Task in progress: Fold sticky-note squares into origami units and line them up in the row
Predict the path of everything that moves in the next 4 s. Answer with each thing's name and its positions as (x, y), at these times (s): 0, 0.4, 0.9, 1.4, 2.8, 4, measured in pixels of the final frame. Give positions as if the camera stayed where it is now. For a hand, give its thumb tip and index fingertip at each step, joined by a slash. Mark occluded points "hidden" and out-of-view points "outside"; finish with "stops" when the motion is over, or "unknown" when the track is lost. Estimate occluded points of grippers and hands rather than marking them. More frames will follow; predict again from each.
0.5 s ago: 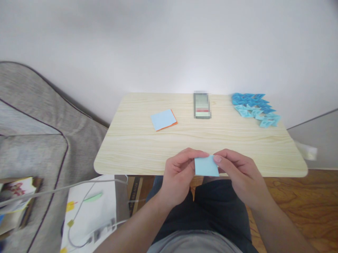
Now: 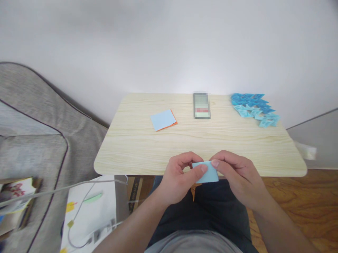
light blue folded sticky note: (206, 172) (207, 173) (205, 168) (203, 168) (199, 162) (203, 158)
left hand: (207, 167)/(204, 170) (208, 169)/(205, 171) (204, 162)/(202, 167) (201, 158)/(200, 165) (200, 159)/(201, 154) (203, 171)/(202, 162)
right hand: (214, 161)/(211, 172) (214, 160)/(214, 172) (212, 158)/(212, 169) (212, 162)/(209, 168) (205, 171)/(204, 162) (213, 160)/(208, 157)

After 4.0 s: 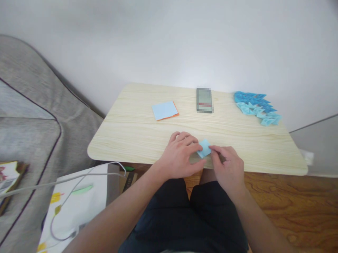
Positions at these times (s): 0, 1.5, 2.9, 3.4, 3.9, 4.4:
light blue folded sticky note: (204, 148) (198, 146) stops
left hand: (204, 161)/(203, 153) (190, 155)/(197, 155) (192, 162)/(200, 156) stops
right hand: (214, 151)/(209, 148) (205, 151)/(207, 150) (204, 150)/(207, 148) (209, 152)/(208, 149) (210, 152)/(210, 148) (205, 150)/(205, 148)

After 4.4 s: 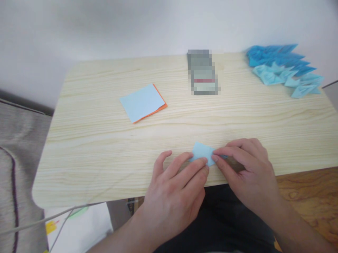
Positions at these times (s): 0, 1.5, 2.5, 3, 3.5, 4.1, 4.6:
light blue folded sticky note: (203, 154) (210, 163) (209, 159) (209, 158) (208, 159) (208, 159) (204, 165)
left hand: (204, 182)/(213, 172) (203, 182)/(214, 177) (202, 164)/(200, 166) (201, 163)/(200, 165) (196, 167)/(203, 166) (189, 176)/(200, 169) (200, 195)/(207, 186)
right hand: (217, 157)/(217, 154) (220, 168)/(215, 165) (216, 169)/(216, 169) (216, 170)/(209, 161) (216, 170)/(207, 162) (206, 168)/(207, 163) (213, 169)/(216, 153)

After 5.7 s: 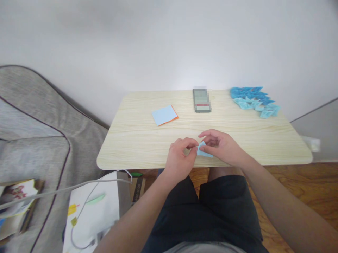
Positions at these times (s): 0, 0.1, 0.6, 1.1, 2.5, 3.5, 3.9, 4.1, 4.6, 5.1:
left hand: (196, 147)/(199, 147) (195, 146)/(199, 147) (199, 154)/(201, 148) (197, 151)/(199, 149) (194, 150)/(194, 150) (193, 149)/(191, 149) (191, 149)/(195, 147) (190, 149)/(196, 147) (190, 150)/(196, 147) (192, 150)/(203, 144)
right hand: (202, 149)/(200, 138) (203, 148)/(202, 136) (205, 147)/(205, 145) (204, 149)/(203, 147) (205, 149)/(206, 149) (204, 147)/(212, 151) (209, 148)/(205, 145) (211, 153)/(202, 152) (199, 169)/(199, 153) (199, 168)/(199, 151)

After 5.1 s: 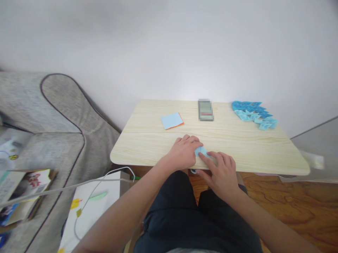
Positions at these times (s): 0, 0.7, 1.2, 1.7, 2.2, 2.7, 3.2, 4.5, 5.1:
light blue folded sticky note: (201, 151) (203, 152) (208, 145) (203, 147) (202, 149) stops
left hand: (194, 152)/(204, 147) (198, 153)/(202, 149) (205, 144)/(201, 144) (198, 150)/(200, 152) (196, 153)/(195, 153) (196, 150)/(194, 152) (195, 150)/(193, 151) (192, 150)/(195, 150) (194, 151)/(202, 145)
right hand: (200, 170)/(200, 154) (203, 171)/(202, 155) (210, 148)/(208, 147) (211, 152)/(206, 149) (210, 155)/(208, 154) (208, 152)/(209, 152) (207, 152)/(210, 152) (199, 162)/(198, 153) (206, 155)/(204, 152)

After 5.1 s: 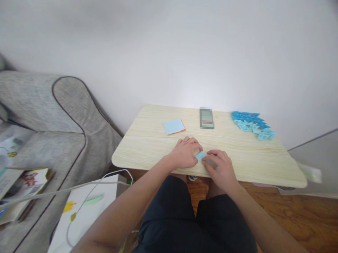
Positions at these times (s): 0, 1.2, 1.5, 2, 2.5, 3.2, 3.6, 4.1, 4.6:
light blue folded sticky note: (201, 156) (201, 122) (202, 122) stops
left hand: (194, 158)/(203, 152) (204, 120)/(203, 119) (202, 120)/(201, 120) (201, 119)/(202, 121) (201, 118)/(201, 119) (201, 118)/(201, 118) stops
right hand: (206, 162)/(204, 160) (204, 123)/(206, 117) (205, 124)/(206, 117) (205, 125)/(207, 117) stops

